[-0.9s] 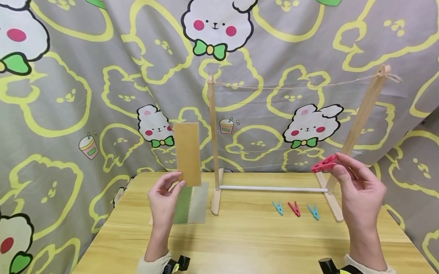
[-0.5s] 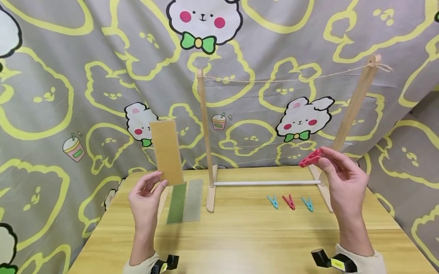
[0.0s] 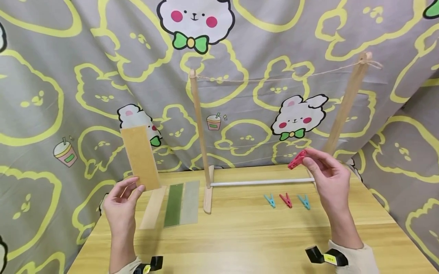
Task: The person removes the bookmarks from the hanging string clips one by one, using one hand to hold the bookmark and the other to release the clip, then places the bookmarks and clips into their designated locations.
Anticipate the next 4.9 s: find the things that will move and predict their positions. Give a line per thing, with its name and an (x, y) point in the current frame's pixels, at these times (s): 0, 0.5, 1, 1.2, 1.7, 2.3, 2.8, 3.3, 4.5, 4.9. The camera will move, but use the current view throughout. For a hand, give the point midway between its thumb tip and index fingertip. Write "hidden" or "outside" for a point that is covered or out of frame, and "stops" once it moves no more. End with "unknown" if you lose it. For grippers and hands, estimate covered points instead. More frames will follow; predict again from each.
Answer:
yellow-tan bookmark: (141, 158) (133, 162) (130, 167) (132, 170) (129, 174) (131, 178) (130, 183) (127, 188) (130, 199) (130, 203)
red clothespin: (297, 160) (293, 161) (288, 163) (285, 164) (280, 167) (276, 171) (272, 175) (270, 179) (259, 191) (258, 195)
left hand: (140, 184) (129, 186) (126, 190) (127, 192) (123, 195) (124, 199) (123, 203) (120, 207) (117, 219) (116, 221)
right hand: (309, 157) (303, 157) (297, 159) (293, 161) (288, 163) (282, 166) (277, 170) (274, 173) (261, 184) (259, 188)

